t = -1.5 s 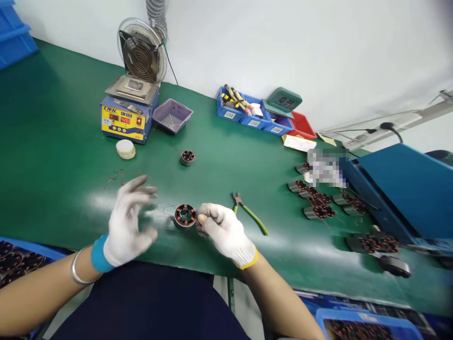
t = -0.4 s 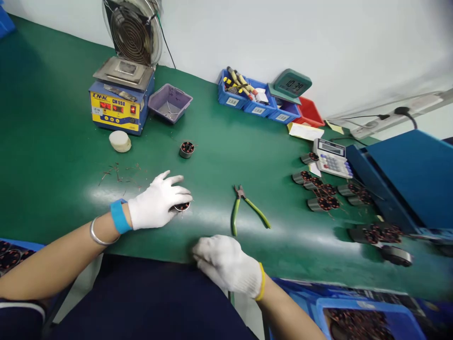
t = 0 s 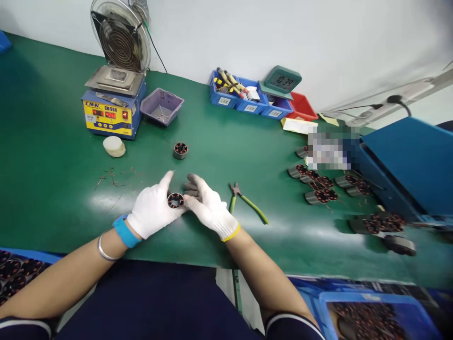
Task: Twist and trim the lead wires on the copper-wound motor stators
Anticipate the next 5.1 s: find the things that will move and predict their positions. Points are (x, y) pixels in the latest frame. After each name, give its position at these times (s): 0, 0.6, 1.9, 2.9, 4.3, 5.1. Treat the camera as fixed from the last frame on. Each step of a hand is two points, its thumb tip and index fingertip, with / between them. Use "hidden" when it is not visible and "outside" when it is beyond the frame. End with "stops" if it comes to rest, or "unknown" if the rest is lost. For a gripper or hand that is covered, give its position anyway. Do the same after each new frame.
copper-wound motor stator: (176, 201) (173, 202) (173, 206) (173, 205) (175, 208) (178, 230)
left hand: (184, 208)/(172, 171) (180, 207)/(181, 183) (179, 213)/(174, 202) (177, 210)/(171, 202) (181, 213)/(175, 203) (169, 263)/(165, 253)
right hand: (185, 198)/(188, 177) (190, 190)/(190, 174) (186, 200)/(187, 203) (179, 179)/(176, 167) (187, 212)/(187, 212) (190, 231)/(191, 235)

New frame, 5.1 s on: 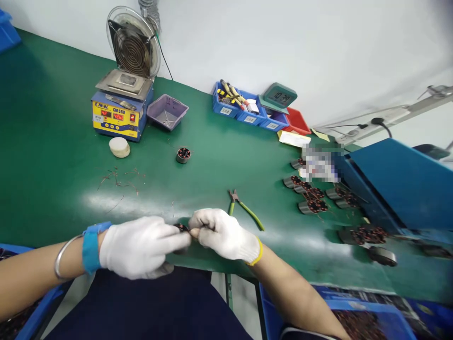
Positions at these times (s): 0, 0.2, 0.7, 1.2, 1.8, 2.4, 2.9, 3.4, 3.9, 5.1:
copper-wound motor stator: (181, 231) (177, 226) (181, 241) (179, 228) (180, 228) (177, 220) (175, 218) (178, 219) (177, 219) hidden
left hand: (173, 264)/(168, 254) (173, 213)/(176, 221) (177, 256)/(169, 241) (168, 212)/(164, 218) (185, 244)/(178, 238) (180, 236)/(178, 217) (178, 227)/(180, 185) (177, 228)/(183, 188) (177, 228)/(184, 193) (176, 265)/(178, 266)
right hand: (193, 233)/(194, 237) (194, 228)/(190, 232) (197, 232)/(196, 236) (200, 232)/(195, 233) (199, 230)/(197, 229) (205, 207)/(214, 187) (186, 200)/(181, 185) (196, 233)/(188, 210) (193, 222)/(186, 212) (198, 235)/(195, 240)

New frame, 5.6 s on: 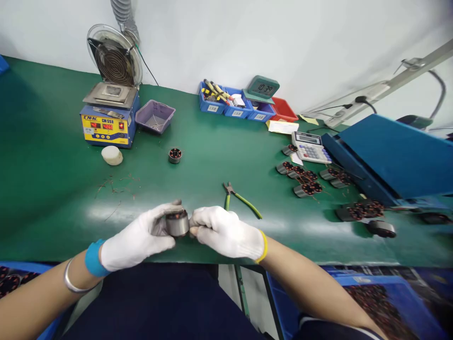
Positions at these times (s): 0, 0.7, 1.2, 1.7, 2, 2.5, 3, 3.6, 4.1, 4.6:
copper-wound motor stator: (178, 223) (188, 226) (175, 222) (169, 221) (169, 220) (166, 220) (166, 221) (167, 221) (165, 220) (169, 205)
left hand: (180, 242)/(183, 221) (178, 237)/(157, 246) (181, 236)/(183, 201) (174, 226)/(172, 213) (174, 226)/(168, 217) (171, 221)/(162, 217) (174, 220)/(160, 217) (174, 226)/(161, 219) (173, 226)/(162, 217) (176, 206)/(173, 204)
right hand: (194, 232)/(195, 238) (199, 233)/(201, 238) (191, 222)/(189, 221) (191, 219)/(185, 207) (180, 215)/(176, 216) (172, 217)/(180, 224) (184, 219)/(177, 222) (193, 205)/(189, 210) (209, 201)/(208, 203) (224, 220)/(238, 194)

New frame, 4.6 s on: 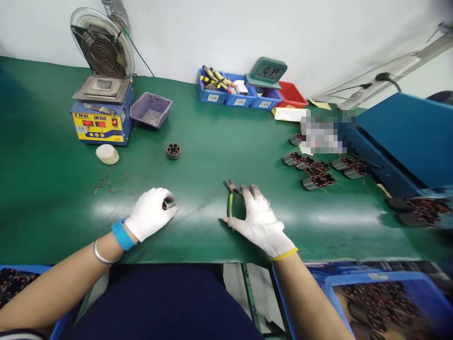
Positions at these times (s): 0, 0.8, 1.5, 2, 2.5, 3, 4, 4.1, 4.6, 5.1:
copper-wound motor stator: (168, 203) (169, 200) (168, 200) (167, 201) (159, 210) (160, 208) (164, 199) (165, 200) (165, 198) (167, 196)
green-handled wire cutters: (234, 196) (216, 206) (195, 217) (197, 213) (212, 213) (211, 204) (218, 208) (218, 207) (225, 202) (202, 224)
left hand: (175, 204)/(172, 202) (174, 201)/(173, 199) (175, 200)/(173, 200) (173, 203)/(171, 196) (161, 198)/(157, 182) (159, 213)/(167, 199) (166, 200)/(165, 204) (166, 198)/(166, 203) (169, 196)/(169, 201) (171, 196)/(171, 198)

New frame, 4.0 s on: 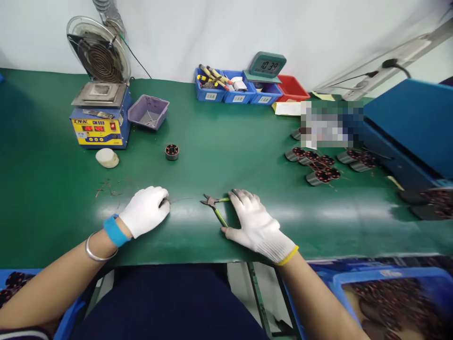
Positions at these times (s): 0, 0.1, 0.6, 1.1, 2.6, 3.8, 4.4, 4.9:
copper-wound motor stator: (163, 201) (164, 202) (165, 199) (166, 198) (166, 210) hidden hidden hidden
green-handled wire cutters: (219, 207) (219, 206) (225, 201) (201, 224) (210, 199) (275, 207) (274, 196) (274, 195)
left hand: (165, 202)/(165, 206) (165, 200)/(166, 205) (169, 197)/(168, 202) (170, 197)/(171, 200) (139, 176)/(139, 175) (250, 197)/(238, 168) (245, 189)/(241, 162) (217, 193)/(207, 166)
right hand: (225, 226)/(229, 194) (230, 222)/(230, 195) (233, 212)/(230, 189) (203, 241)/(194, 225) (168, 214)/(164, 200) (262, 222)/(271, 208) (259, 206)/(265, 195) (259, 204)/(262, 198)

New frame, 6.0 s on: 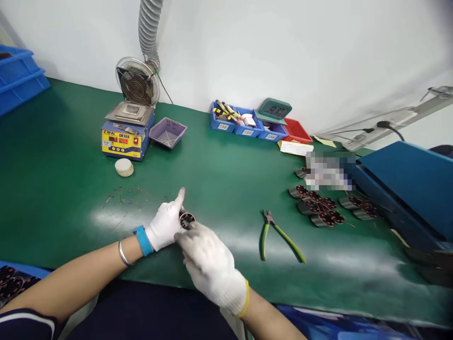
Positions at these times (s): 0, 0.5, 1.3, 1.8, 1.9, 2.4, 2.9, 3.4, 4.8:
copper-wound motor stator: (186, 220) (186, 223) (186, 221) (183, 225) (186, 227) (187, 229) (188, 230) (189, 231) (182, 234)
left hand: (191, 225)/(184, 187) (195, 228)/(185, 191) (191, 225)/(188, 193) (187, 229)/(190, 215) (189, 231)/(187, 224) (192, 232)/(192, 227) (193, 232)/(190, 227) (192, 231)/(188, 229) (182, 246)/(187, 217)
right hand: (191, 253)/(177, 233) (199, 215)/(196, 218) (196, 226)/(195, 206) (201, 228)/(194, 230) (203, 230)/(197, 232) (207, 250)/(206, 251) (204, 228)/(203, 233) (201, 227)/(201, 231) (192, 248)/(189, 225)

